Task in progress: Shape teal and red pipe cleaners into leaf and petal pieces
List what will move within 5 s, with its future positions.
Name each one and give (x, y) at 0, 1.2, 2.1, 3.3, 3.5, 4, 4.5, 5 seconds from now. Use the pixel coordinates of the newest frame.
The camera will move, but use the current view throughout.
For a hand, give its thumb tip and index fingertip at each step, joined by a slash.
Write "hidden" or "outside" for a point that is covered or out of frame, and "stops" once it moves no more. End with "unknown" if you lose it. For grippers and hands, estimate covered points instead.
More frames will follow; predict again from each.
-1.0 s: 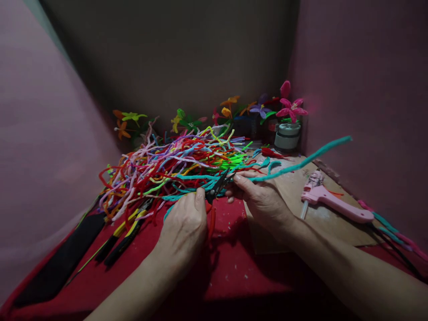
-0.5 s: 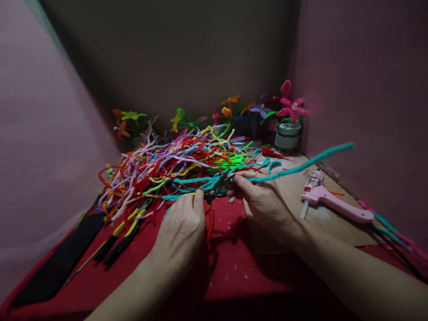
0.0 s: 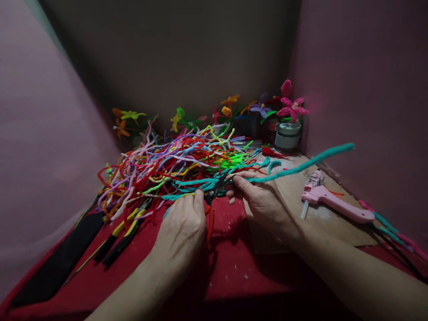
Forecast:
red and yellow handled scissors: (209, 200) hidden (202, 221) stops
teal pipe cleaner: (296, 169) (281, 166) (193, 173) (216, 180) (215, 185) (209, 173) (207, 177) (201, 176)
right hand: (235, 175)/(230, 182) (237, 171)/(236, 177) (256, 151)/(253, 162) (228, 181)/(223, 179) (228, 182)/(226, 187) (217, 198)/(214, 206) (219, 197)/(218, 206) (216, 203)/(216, 213)

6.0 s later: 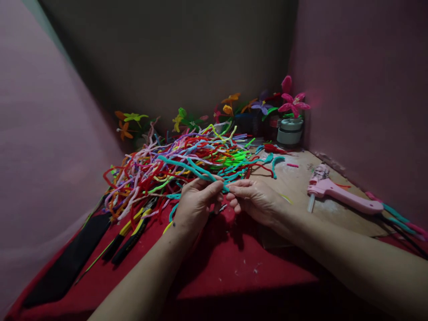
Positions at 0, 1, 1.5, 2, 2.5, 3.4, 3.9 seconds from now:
teal pipe cleaner: (202, 174) (201, 175) (214, 180) (216, 180) (218, 179) (229, 181) (220, 196)
left hand: (223, 181)/(222, 181) (216, 178)/(212, 189) (227, 184)/(221, 194) (222, 180)/(222, 193) (225, 184)/(221, 195) (222, 200)/(222, 206) (225, 197)/(220, 204)
right hand: (227, 189)/(228, 191) (226, 197)/(230, 206) (223, 195)/(225, 203) (226, 192)/(228, 198) (226, 193)/(226, 198) (230, 202)/(232, 206) (234, 202)/(229, 209)

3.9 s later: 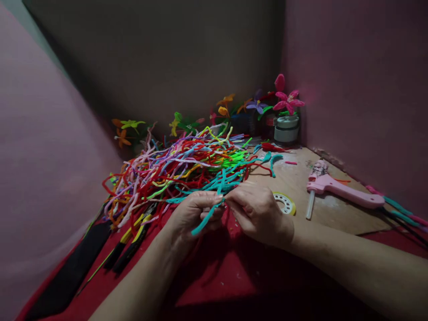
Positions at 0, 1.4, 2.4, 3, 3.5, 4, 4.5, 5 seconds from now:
teal pipe cleaner: (218, 198) (227, 183) (222, 192) (223, 203) (231, 215) (229, 180) (243, 173) (246, 184)
left hand: (223, 199)/(218, 207) (222, 193)/(219, 192) (212, 194)/(213, 200) (216, 201)/(217, 209) (219, 201)/(219, 208) (225, 178)/(226, 184) (246, 161)/(241, 165) (238, 166)/(237, 175)
right hand: (232, 204)/(228, 210) (226, 198)/(225, 205) (225, 187)/(221, 189) (225, 208)/(225, 216) (227, 211)/(232, 220) (230, 188)/(231, 197) (240, 172)/(236, 181) (239, 179)/(238, 186)

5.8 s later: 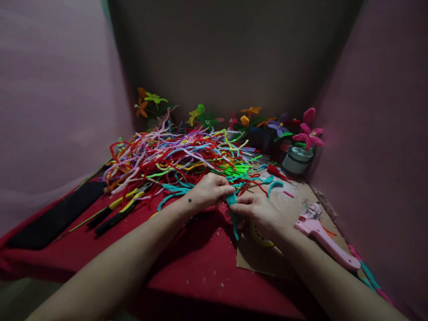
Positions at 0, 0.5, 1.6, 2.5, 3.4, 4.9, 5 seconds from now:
teal pipe cleaner: (233, 205) (234, 208) (238, 201) (233, 214) (253, 192) (247, 196) (248, 197)
left hand: (236, 190)/(229, 197) (237, 193)/(228, 199) (240, 194)/(228, 200) (241, 195)/(239, 198) (243, 197)/(256, 199) (239, 207)/(243, 207) (242, 203)/(249, 200)
right hand: (230, 208)/(230, 214) (231, 208)/(234, 213) (236, 206)/(238, 211) (234, 204)/(236, 208) (252, 186)/(253, 186) (246, 200)/(252, 203) (247, 196)/(251, 198)

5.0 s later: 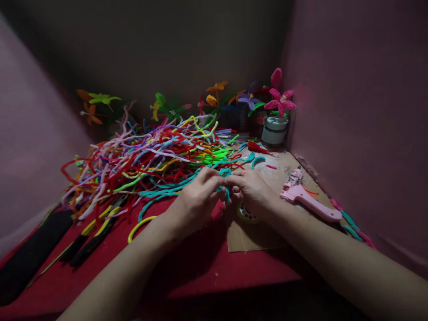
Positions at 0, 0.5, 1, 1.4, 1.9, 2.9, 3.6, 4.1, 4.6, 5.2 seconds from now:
left hand: (219, 192)/(225, 186) (216, 179)/(210, 170) (225, 192)/(213, 186) (225, 193)/(215, 189) (225, 191)/(219, 181) (221, 201)/(218, 198) (223, 185)/(222, 188) (225, 185)/(222, 191) (222, 184)/(221, 192) (222, 182)/(221, 190)
right hand: (223, 183)/(228, 184) (222, 179)/(223, 180) (220, 187)/(221, 189) (218, 182)/(221, 189) (221, 177)/(221, 180) (225, 179)/(229, 179) (225, 175)/(229, 177) (225, 174)/(226, 180) (221, 174)/(224, 185) (225, 172)/(226, 183)

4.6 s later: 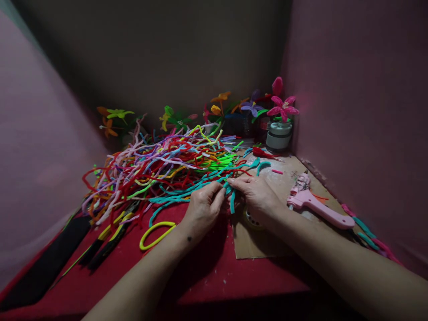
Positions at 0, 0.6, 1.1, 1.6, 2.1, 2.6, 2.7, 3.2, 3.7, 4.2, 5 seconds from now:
teal pipe cleaner: (229, 189) (230, 189) (229, 189) (221, 176) (220, 177) (222, 180) (223, 180) (225, 180) (227, 180) (232, 188) (233, 189)
left hand: (228, 190)/(227, 197) (228, 188)/(227, 196) (228, 192)/(228, 198) (222, 186)/(221, 187) (225, 189)/(223, 191) (227, 192)/(225, 192) (227, 192)/(224, 192) (226, 190)/(224, 192) (229, 192)/(225, 196) (233, 198)/(229, 205) (233, 198)/(229, 205)
right hand: (227, 180)/(230, 190) (230, 178)/(232, 189) (228, 177)/(229, 191) (225, 186)/(228, 189) (226, 181)/(228, 184) (224, 187)/(228, 193) (224, 188)/(231, 194) (225, 183)/(234, 193) (227, 185)/(229, 183) (232, 177)/(240, 179) (231, 173)/(238, 182)

